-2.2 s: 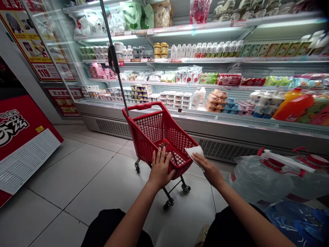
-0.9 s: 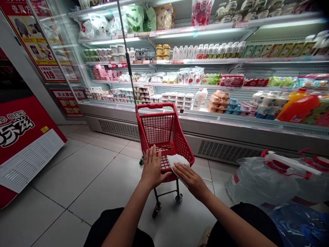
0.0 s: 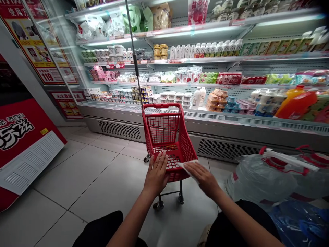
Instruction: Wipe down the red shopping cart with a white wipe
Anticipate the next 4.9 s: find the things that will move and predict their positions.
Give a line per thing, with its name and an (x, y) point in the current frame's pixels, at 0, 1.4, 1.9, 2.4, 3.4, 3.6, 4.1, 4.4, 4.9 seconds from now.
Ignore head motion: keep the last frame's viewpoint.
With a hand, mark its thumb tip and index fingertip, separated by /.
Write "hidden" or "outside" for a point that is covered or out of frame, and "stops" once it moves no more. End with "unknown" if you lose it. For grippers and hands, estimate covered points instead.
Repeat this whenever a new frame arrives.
small red shopping cart: (168, 142) (164, 145) (170, 146) (174, 146) (175, 144) (175, 144) (173, 147) stops
white wipe: (188, 165) (161, 168) (167, 163) (181, 151) (166, 159) (181, 150) (170, 153) (183, 145) (182, 145)
left hand: (168, 173)/(169, 156) (151, 166)/(151, 153) (166, 176)/(156, 155) (162, 174)/(156, 154) (162, 167)/(159, 152) (162, 167)/(159, 151) (167, 167)/(164, 153) (163, 168)/(162, 156) (162, 169)/(161, 157)
right hand: (199, 174)/(185, 166) (170, 180)/(156, 176) (175, 172)/(163, 164) (186, 162)/(176, 152) (171, 170)/(159, 162) (183, 159)/(174, 150) (176, 166)/(167, 157) (188, 159)/(179, 151) (189, 156)/(179, 148)

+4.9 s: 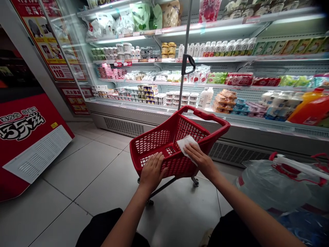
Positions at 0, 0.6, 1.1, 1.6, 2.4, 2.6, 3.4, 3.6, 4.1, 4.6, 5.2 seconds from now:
white wipe: (187, 145) (196, 140) (191, 141) (209, 132) (198, 140) (191, 143) (205, 135) (191, 142) (200, 135) (190, 141) (191, 141)
left hand: (166, 168)/(166, 156) (167, 166)/(166, 156) (182, 165)/(181, 150) (187, 167)/(186, 151) (187, 167)/(186, 151) (185, 167)/(185, 151) (176, 166)/(176, 151) (174, 165)/(173, 151) (174, 166)/(174, 151) (174, 167)/(174, 152) (167, 168)/(169, 153)
right hand: (194, 156)/(185, 148) (204, 152)/(193, 144) (196, 153)/(186, 144) (215, 145)/(203, 136) (204, 152)/(193, 142) (200, 154)/(188, 146) (211, 149)/(200, 138) (197, 157)/(187, 144) (207, 149)/(196, 138) (198, 153)/(187, 143) (199, 155)/(187, 145)

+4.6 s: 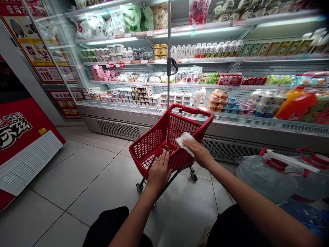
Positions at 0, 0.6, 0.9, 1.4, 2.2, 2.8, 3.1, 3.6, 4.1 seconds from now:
white wipe: (185, 141) (186, 141) (191, 136) (181, 146) (185, 151) (179, 166) (192, 159) (182, 168) (189, 165)
left hand: (170, 168)/(169, 153) (163, 170)/(165, 154) (168, 173)/(168, 154) (171, 176)/(170, 156) (172, 172)/(171, 157) (170, 169)/(171, 155) (168, 170)/(170, 157) (174, 171)/(178, 156) (177, 173)/(179, 155)
right hand: (193, 153)/(182, 144) (194, 155)/(182, 145) (195, 149)/(186, 138) (193, 160)/(178, 149) (199, 168)/(182, 153) (188, 182)/(174, 164) (203, 177)/(189, 160) (193, 187)/(177, 167) (200, 187)/(187, 165)

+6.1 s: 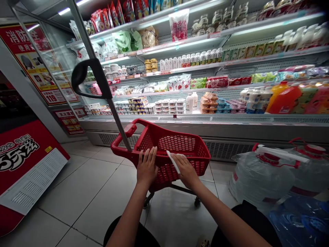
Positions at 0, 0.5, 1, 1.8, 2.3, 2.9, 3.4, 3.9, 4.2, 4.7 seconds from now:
small red shopping cart: (163, 155) (164, 156) (164, 158) (165, 157) (166, 154) (166, 150) (161, 148) (158, 154) (158, 153) (166, 152)
white wipe: (173, 161) (167, 160) (183, 159) (178, 155) (149, 151) (165, 142) (158, 143) (172, 147) (176, 145) (168, 142)
left hand: (155, 165)/(158, 148) (161, 165)/(162, 148) (163, 169)/(165, 151) (141, 159)/(136, 150) (141, 160)/(139, 146) (151, 157)/(156, 145) (151, 155)/(147, 141) (143, 154)/(142, 140) (156, 153)/(155, 141) (151, 150)/(151, 139)
right hand: (179, 168)/(171, 154) (171, 167)/(164, 153) (183, 164)/(178, 152) (176, 160)/(174, 149) (145, 153)/(147, 140) (161, 153)/(163, 139) (154, 151)/(149, 144) (174, 156)/(167, 147) (168, 150)/(167, 148) (168, 154)/(160, 145)

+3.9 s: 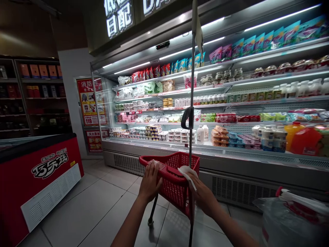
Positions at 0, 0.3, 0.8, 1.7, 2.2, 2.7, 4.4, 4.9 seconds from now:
small red shopping cart: (174, 178) (174, 178) (181, 178) (185, 178) (187, 178) (192, 177) (175, 173) (170, 174)
white wipe: (187, 174) (190, 173) (184, 168) (209, 169) (188, 170) (191, 167) (197, 160) (187, 159)
left hand: (161, 177)/(161, 163) (172, 178)/(173, 166) (168, 173)/(168, 163) (173, 180)/(175, 171) (171, 185)/(177, 172) (181, 185)/(183, 171) unknown
right hand: (189, 183)/(182, 173) (183, 177)/(181, 175) (183, 180)/(176, 170) (206, 177)/(200, 165) (186, 187)/(180, 174) (187, 180)/(184, 166) (192, 167)/(188, 159) (183, 165)/(179, 159)

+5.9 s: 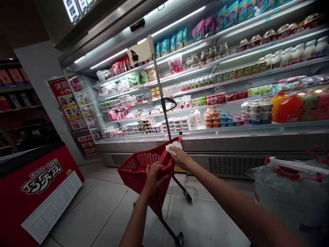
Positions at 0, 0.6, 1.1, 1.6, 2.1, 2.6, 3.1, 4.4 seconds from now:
small red shopping cart: (151, 172) (151, 178) (153, 180) (158, 181) (157, 181) (157, 181) (157, 181) (160, 181)
white wipe: (174, 148) (178, 145) (180, 154) (188, 155) (186, 152) (187, 153) (188, 148) (199, 155)
left hand: (166, 176)/(165, 170) (178, 182)/(176, 175) (186, 177)/(182, 172) (199, 180)/(191, 176) (197, 177)/(190, 173) (197, 178)/(191, 174) (198, 178)/(192, 175) (186, 176)/(181, 161)
right hand: (171, 154)/(167, 150) (176, 148)/(171, 145) (182, 160)/(177, 161) (195, 162)/(189, 162) (191, 159)/(183, 158) (193, 159)/(186, 160) (192, 152)/(185, 150) (200, 160)/(193, 158)

